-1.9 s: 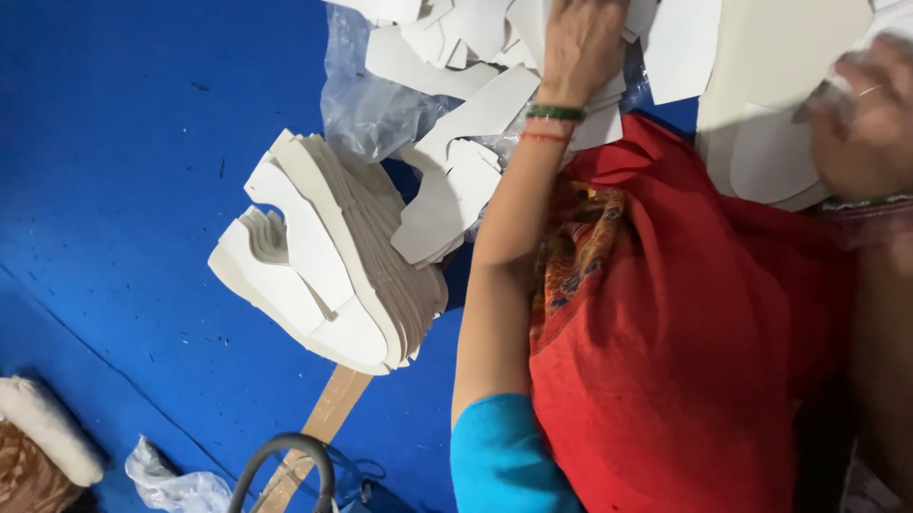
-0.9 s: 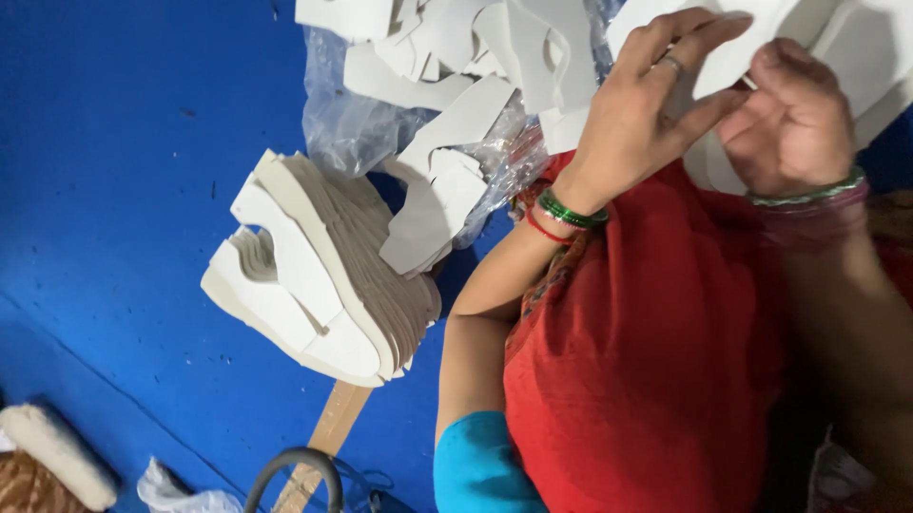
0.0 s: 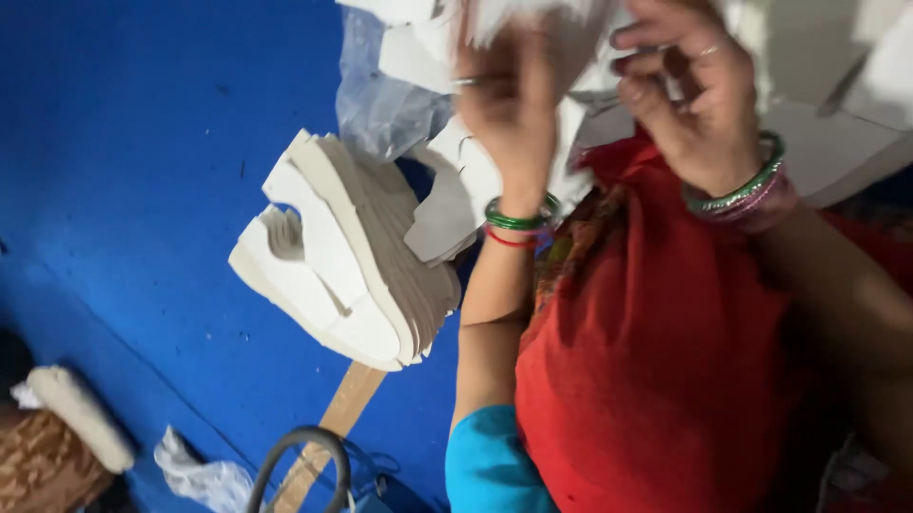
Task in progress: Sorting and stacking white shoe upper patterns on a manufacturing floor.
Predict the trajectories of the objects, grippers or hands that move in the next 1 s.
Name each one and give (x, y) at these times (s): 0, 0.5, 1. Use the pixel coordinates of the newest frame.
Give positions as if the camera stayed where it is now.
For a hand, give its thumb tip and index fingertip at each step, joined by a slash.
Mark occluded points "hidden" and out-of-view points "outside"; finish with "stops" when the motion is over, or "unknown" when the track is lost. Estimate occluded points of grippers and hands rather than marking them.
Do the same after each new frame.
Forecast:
white shoe side panel: (702, 45) (696, 34) (746, 67)
curved white shoe panel: (521, 21) outside (570, 26)
left hand: (533, 47)/(503, 26) outside (735, 45)/(737, 1)
right hand: (632, 60)/(649, 7) (695, 49)/outside (754, 97)/(757, 71)

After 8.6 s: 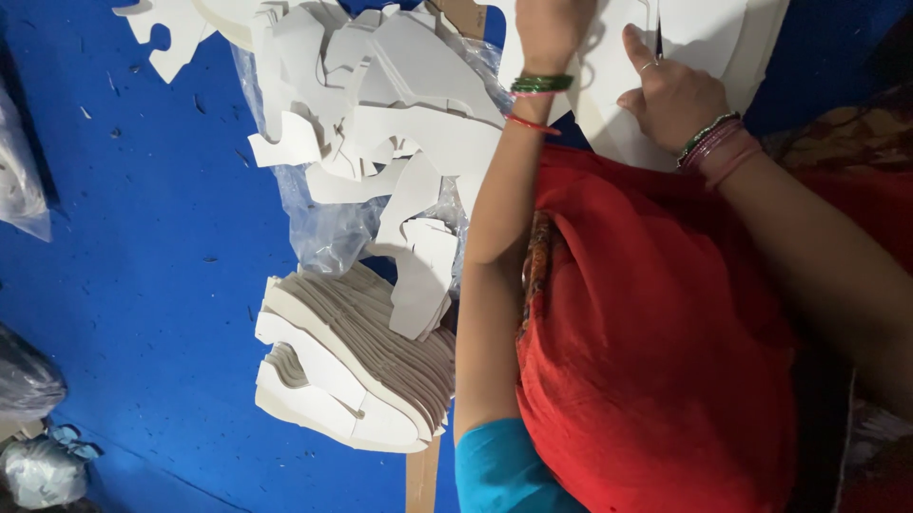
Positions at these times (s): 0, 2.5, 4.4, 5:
white shoe side panel: (609, 60) (614, 67) outside outside
right hand: (622, 98)/(633, 27) (623, 106)/(624, 26) outside unknown

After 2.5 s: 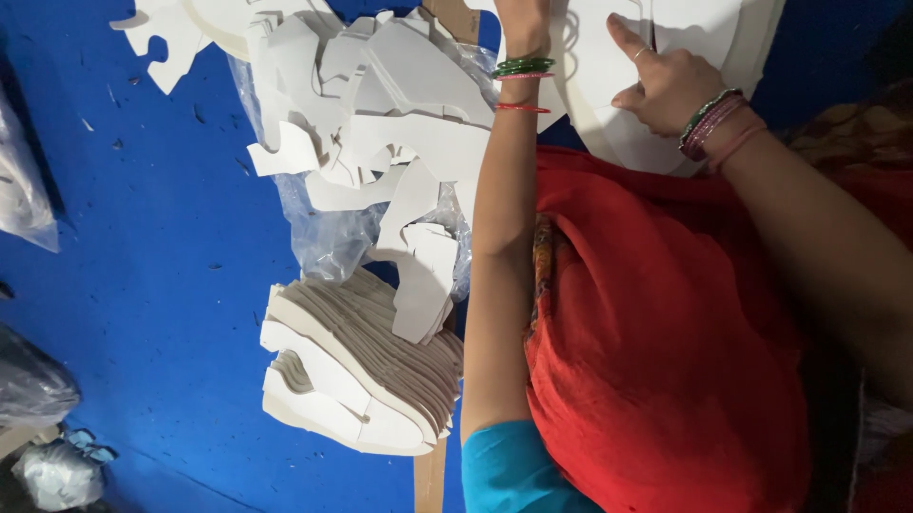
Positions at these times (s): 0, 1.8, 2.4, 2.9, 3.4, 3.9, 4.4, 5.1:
white shoe side panel: (596, 60) outside outside hidden hidden hidden hidden hidden
cream U-shaped shoe upper: hidden hidden hidden (692, 49) (648, 81) (620, 70) stops
white shoe side panel: hidden hidden hidden hidden (528, 76) (516, 58) (514, 49) (757, 19)
right hand: (619, 99)/(617, 19) outside unknown

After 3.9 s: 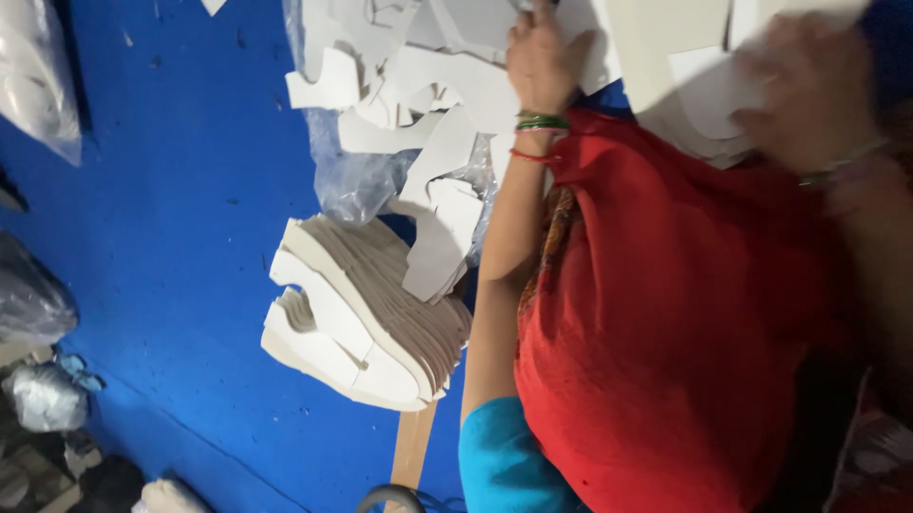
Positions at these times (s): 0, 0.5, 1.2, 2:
white shoe side panel: (585, 36) (602, 19) (854, 26) (768, 15)
left hand: (586, 34)/(550, 2) outside (716, 118)/(735, 71) (705, 122)/(728, 89)
right hand: (750, 100)/(771, 51) (743, 107)/(753, 65) (901, 17)/outside outside/(830, 1)

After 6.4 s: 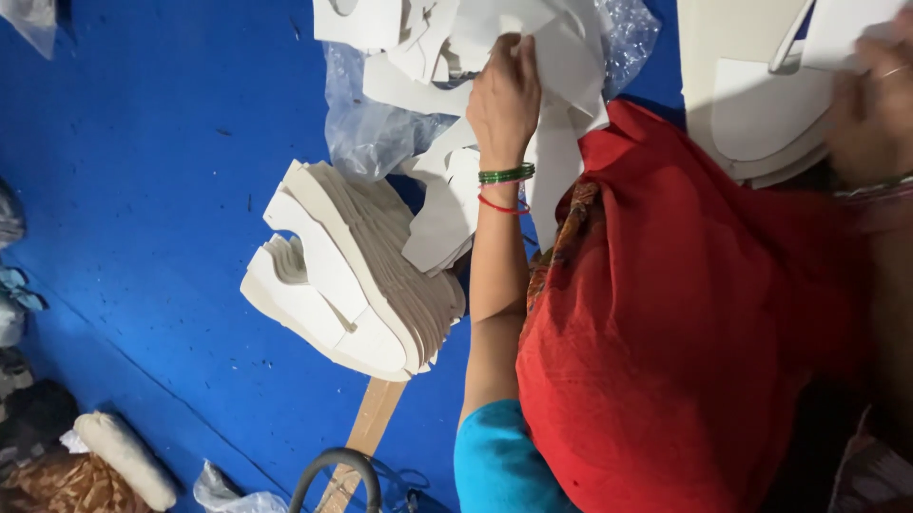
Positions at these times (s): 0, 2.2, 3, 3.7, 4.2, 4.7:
long white shoe panel: hidden (310, 147) (244, 248) (790, 126) (868, 101) (803, 95)
bundle of white shoe panels: (549, 57) (597, 55) (610, 65) (681, 75) (653, 72) (611, 85)
left hand: (532, 45)/(516, 42) (275, 193)/(270, 166) (320, 159)/(305, 118) (664, 86)/(665, 48) (599, 83)/(594, 23) (581, 114)/(587, 102)
right hand: (855, 74)/(865, 48) (585, 81)/(577, 61) (607, 98)/(629, 53) (839, 137)/(837, 119) (884, 98)/(860, 69) (627, 56)/(628, 48)

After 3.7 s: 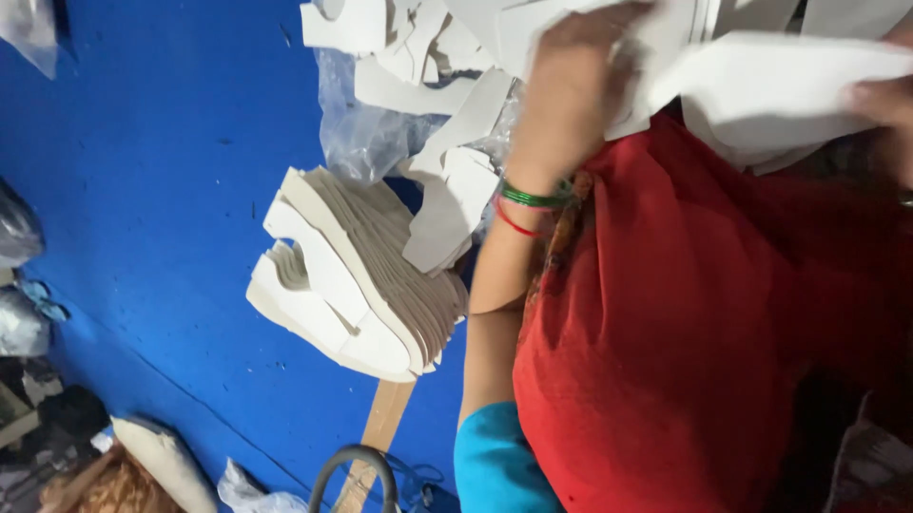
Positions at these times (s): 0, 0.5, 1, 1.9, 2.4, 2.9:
long white shoe panel: (785, 83) (863, 48) (793, 48) (667, 48) (696, 51) (675, 66)
bundle of white shoe panels: (659, 36) (635, 36) (589, 53) (503, 57) (341, 57) (406, 41)
left hand: (642, 49)/(640, 8) (580, 52)/outside (560, 86)/(565, 73) (467, 53)/(435, 20) (315, 90)/(290, 75) (600, 113)/(638, 100)
right hand: (836, 89)/(834, 72) (879, 44)/(853, 15) (604, 21)/(605, 12) (712, 35)/(722, 37) (651, 37)/(653, 33) (746, 22)/(713, 26)

